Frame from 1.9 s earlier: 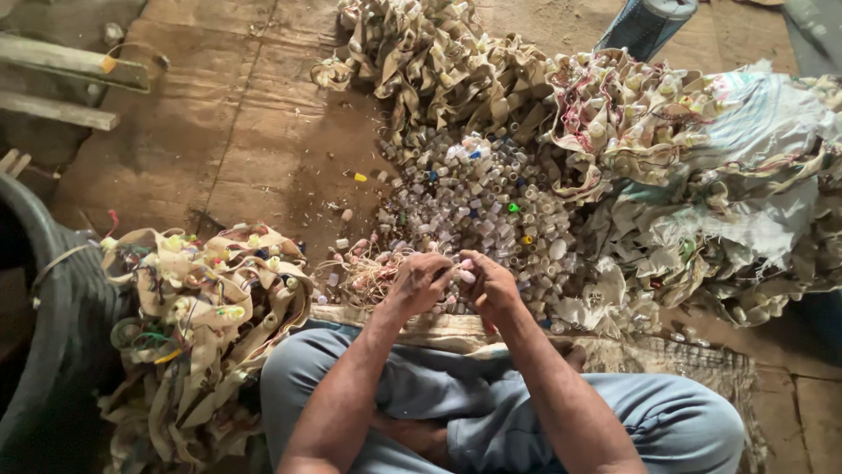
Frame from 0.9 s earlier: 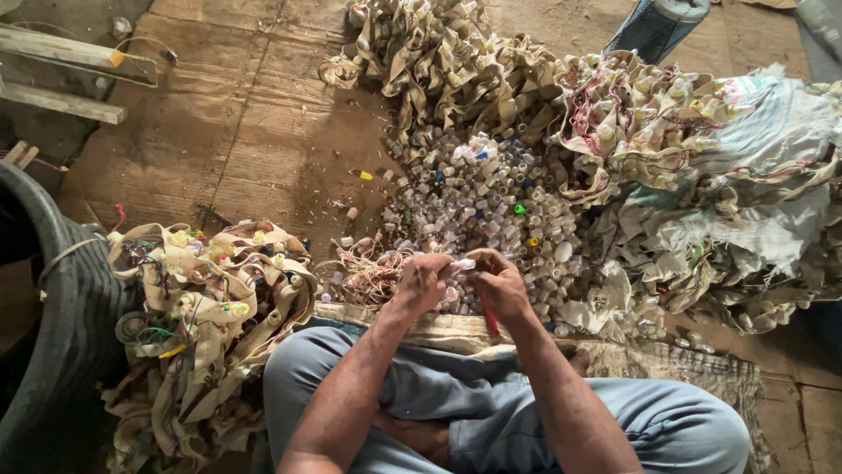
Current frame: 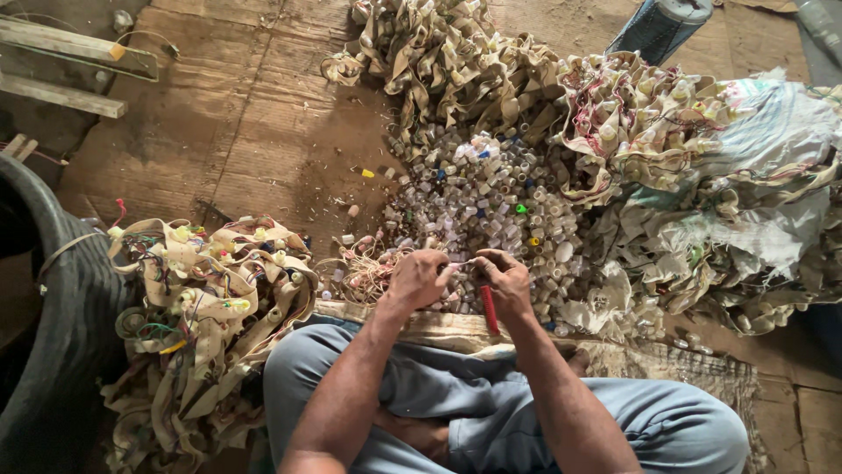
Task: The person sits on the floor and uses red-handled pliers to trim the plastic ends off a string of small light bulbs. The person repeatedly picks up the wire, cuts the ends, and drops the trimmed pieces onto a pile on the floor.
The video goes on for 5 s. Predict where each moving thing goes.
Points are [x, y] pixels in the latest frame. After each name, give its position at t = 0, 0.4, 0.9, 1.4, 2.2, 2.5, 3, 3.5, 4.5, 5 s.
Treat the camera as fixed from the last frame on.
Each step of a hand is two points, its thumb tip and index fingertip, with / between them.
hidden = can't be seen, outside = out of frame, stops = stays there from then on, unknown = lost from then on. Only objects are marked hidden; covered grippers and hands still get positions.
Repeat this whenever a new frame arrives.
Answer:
red-handled pliers: [487, 300] [487, 300] [484, 294] [481, 298] [479, 298] [475, 296] [486, 281] [500, 297] [498, 335] [498, 335]
left hand: [453, 266]/[447, 264] [456, 266]/[457, 262] [456, 263]/[456, 258] [437, 248]/[443, 242] [445, 256]/[447, 269] [443, 254]/[445, 267] [432, 239]/[444, 244] [443, 269]/[437, 272] [435, 249]/[439, 257] [435, 248]/[438, 254]
right hand: [480, 260]/[475, 256] [485, 264]/[483, 253] [482, 298]/[489, 297] [499, 321]/[494, 317] [482, 316]/[495, 319] [479, 313]/[485, 308] [490, 294]/[494, 300] [499, 299]/[510, 289] [455, 268]/[462, 255] [458, 264]/[459, 252]

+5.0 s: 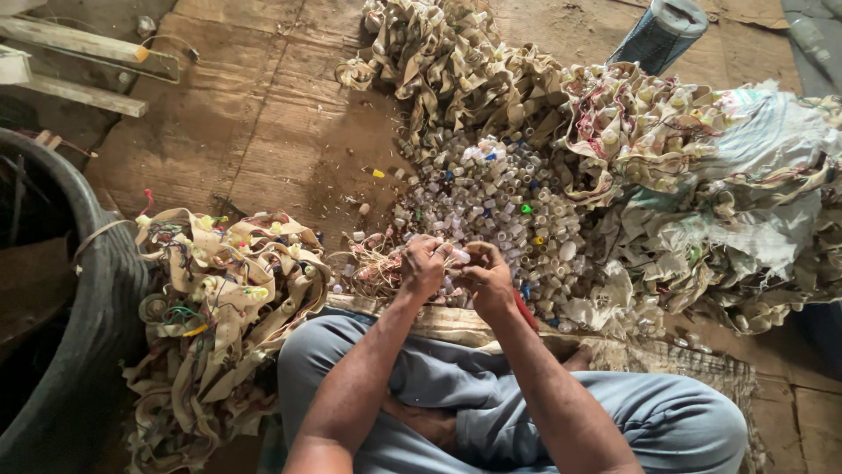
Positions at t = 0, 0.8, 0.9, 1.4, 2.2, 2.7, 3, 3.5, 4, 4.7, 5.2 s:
red-handled pliers: [522, 308] [522, 308] [522, 308] [522, 308] [468, 280] [468, 280] [467, 277] [473, 284] [505, 292] [488, 309] [488, 309]
bundle of wires with small pink bulbs: [380, 265] [382, 264] [382, 263] [379, 262] [375, 262] [378, 260] [377, 259] [378, 260] [396, 264] [403, 229] [428, 261]
left hand: [445, 244]/[446, 251] [456, 246]/[455, 239] [456, 252]/[460, 242] [457, 252]/[457, 246] [443, 238]/[443, 237] [451, 246]/[449, 245] [444, 246]/[447, 241] [439, 231]/[447, 238] [412, 274]/[424, 251] [378, 206]/[381, 199] [413, 236]/[419, 235]
right hand: [467, 259]/[468, 248] [466, 250]/[460, 252] [474, 248]/[468, 253] [490, 272]/[505, 259] [475, 302]/[475, 308] [471, 300]/[474, 306] [472, 300]/[481, 294] [467, 282]/[467, 302] [490, 288]/[496, 297] [497, 274]/[507, 263] [467, 233]/[457, 229]

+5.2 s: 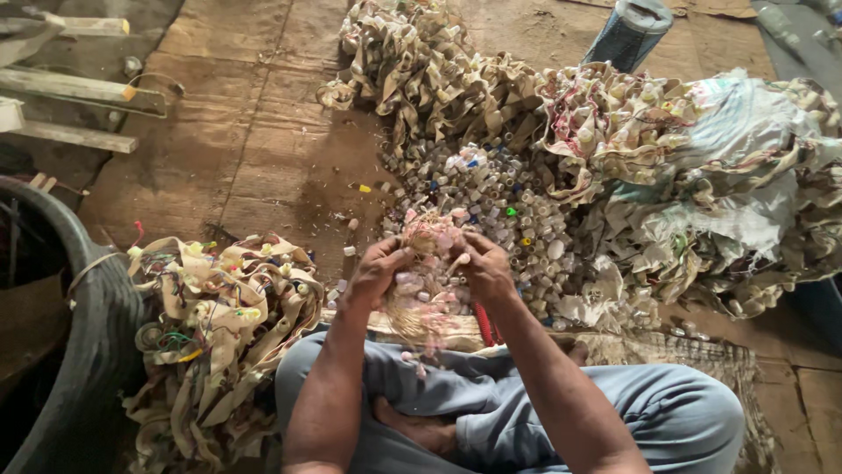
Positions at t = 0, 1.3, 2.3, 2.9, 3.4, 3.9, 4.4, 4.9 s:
red-handled pliers: [484, 319] [484, 319] [484, 319] [484, 319] [484, 319] [484, 319] [484, 319] [479, 298]
bundle of wires with small pink bulbs: [425, 270] [411, 268] [407, 268] [405, 267] [405, 266] [402, 266] stops
left hand: [409, 246]/[415, 245] [455, 271]/[464, 254] [449, 266]/[455, 262] [450, 264]/[452, 264] [452, 268]/[452, 260] [450, 264]/[451, 257] [450, 265]/[447, 270] [444, 257]/[443, 269]
right hand: [460, 240]/[451, 236] [473, 258]/[469, 275] [470, 265]/[466, 267] [476, 270]/[469, 263] [464, 265]/[460, 264] [475, 263]/[471, 264] [487, 301]/[505, 288] [477, 314]/[489, 311]

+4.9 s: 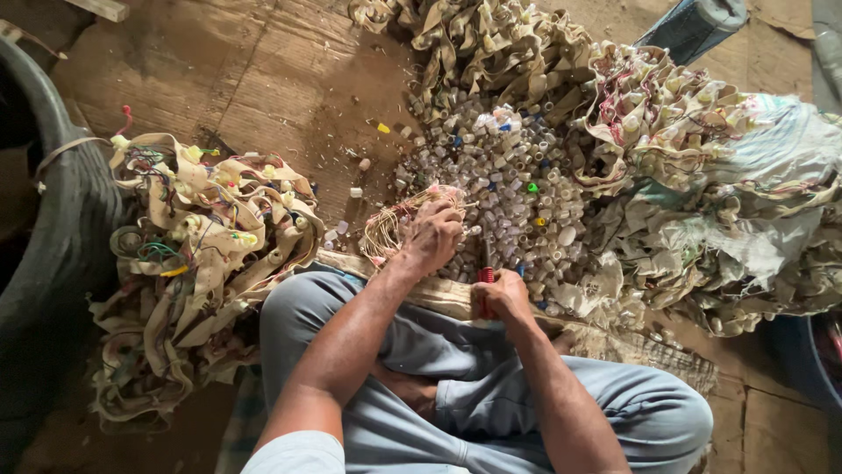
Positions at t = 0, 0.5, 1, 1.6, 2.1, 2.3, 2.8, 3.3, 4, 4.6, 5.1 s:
red-handled pliers: [487, 274] [508, 256] [490, 268] [491, 261] [487, 277] [490, 285] [485, 298] [489, 299] stops
bundle of wires with small pink bulbs: [405, 222] [406, 221] [412, 221] [411, 223] [419, 231] [427, 229] [428, 221] [424, 224] [433, 219] [432, 221] [422, 220]
left hand: [458, 224]/[454, 237] [460, 228]/[457, 231] [452, 225]/[454, 229] [458, 223]/[460, 227] [399, 179]/[402, 173] [426, 214]/[430, 210] [420, 266]/[431, 250] [397, 204]/[394, 200] [420, 278]/[414, 277] [481, 263]/[489, 236] [466, 256]/[463, 246]
right hand: [476, 288]/[488, 287] [506, 288]/[501, 283] [500, 296]/[501, 292] [487, 279]/[485, 294] [479, 287]/[482, 289] [479, 293]/[484, 298] [483, 288]/[503, 286] [488, 285]/[508, 282] [485, 287]/[504, 276] [481, 257]/[471, 257] [488, 248]/[478, 247]

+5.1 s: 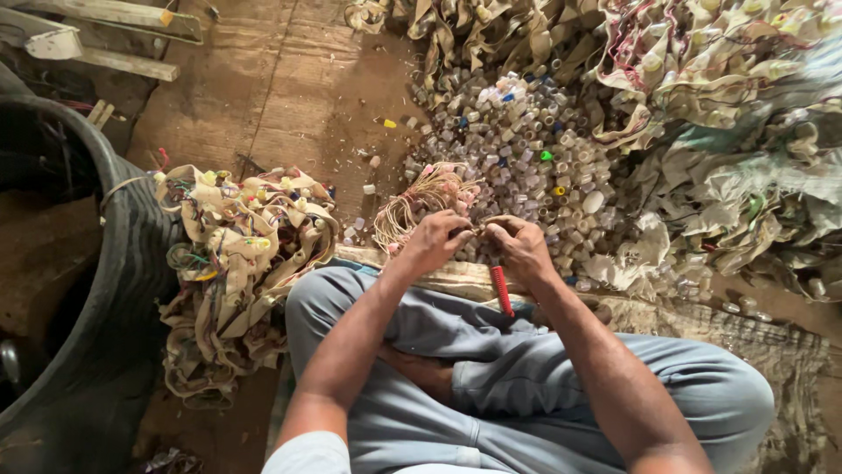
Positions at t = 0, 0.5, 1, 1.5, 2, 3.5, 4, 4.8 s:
red-handled pliers: [499, 280] [500, 268] [484, 259] [478, 261] [479, 251] [509, 287] stops
bundle of wires with small pink bulbs: [422, 204] [426, 211] [421, 213] [420, 212] [421, 212] [429, 213] stops
left hand: [470, 235]/[468, 225] [456, 221]/[460, 213] [445, 213]/[452, 199] [452, 218]/[456, 203] [458, 224]/[460, 205] [446, 207]/[453, 207] [474, 237]/[484, 228] [472, 240]/[482, 230]
right hand: [492, 224]/[485, 225] [499, 288]/[508, 289] [479, 285]/[485, 284] [472, 281]/[480, 288] [473, 278]/[485, 268] [500, 243]/[500, 233] [500, 226]/[494, 242] [491, 239]/[489, 230]

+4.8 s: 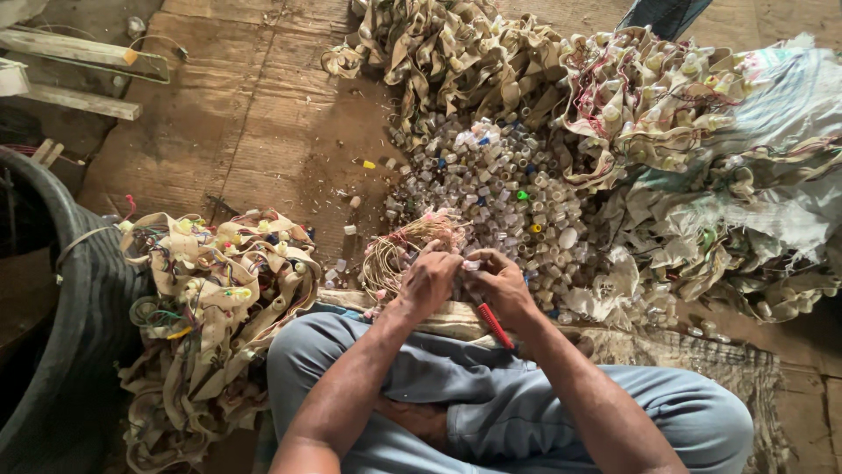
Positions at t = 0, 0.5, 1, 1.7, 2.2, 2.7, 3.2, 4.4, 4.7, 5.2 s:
red-handled pliers: [489, 317] [489, 317] [489, 317] [473, 302] [468, 282] [464, 280] [461, 278] [492, 290] [492, 319] hidden
left hand: [450, 270]/[460, 259] [453, 261]/[456, 257] [441, 256]/[453, 247] [453, 258]/[450, 256] [438, 241]/[439, 233] [441, 244]/[441, 239] [436, 246]/[439, 252] [400, 220]/[405, 220] [381, 215]/[385, 211] [376, 216]/[385, 211]
right hand: [469, 268]/[466, 259] [486, 259]/[494, 238] [473, 266]/[471, 262] [480, 316]/[487, 320] [478, 313]/[476, 308] [476, 314]/[474, 308] [458, 304]/[466, 302] [486, 304]/[499, 303] [483, 302]/[503, 299] [468, 294]/[476, 279]

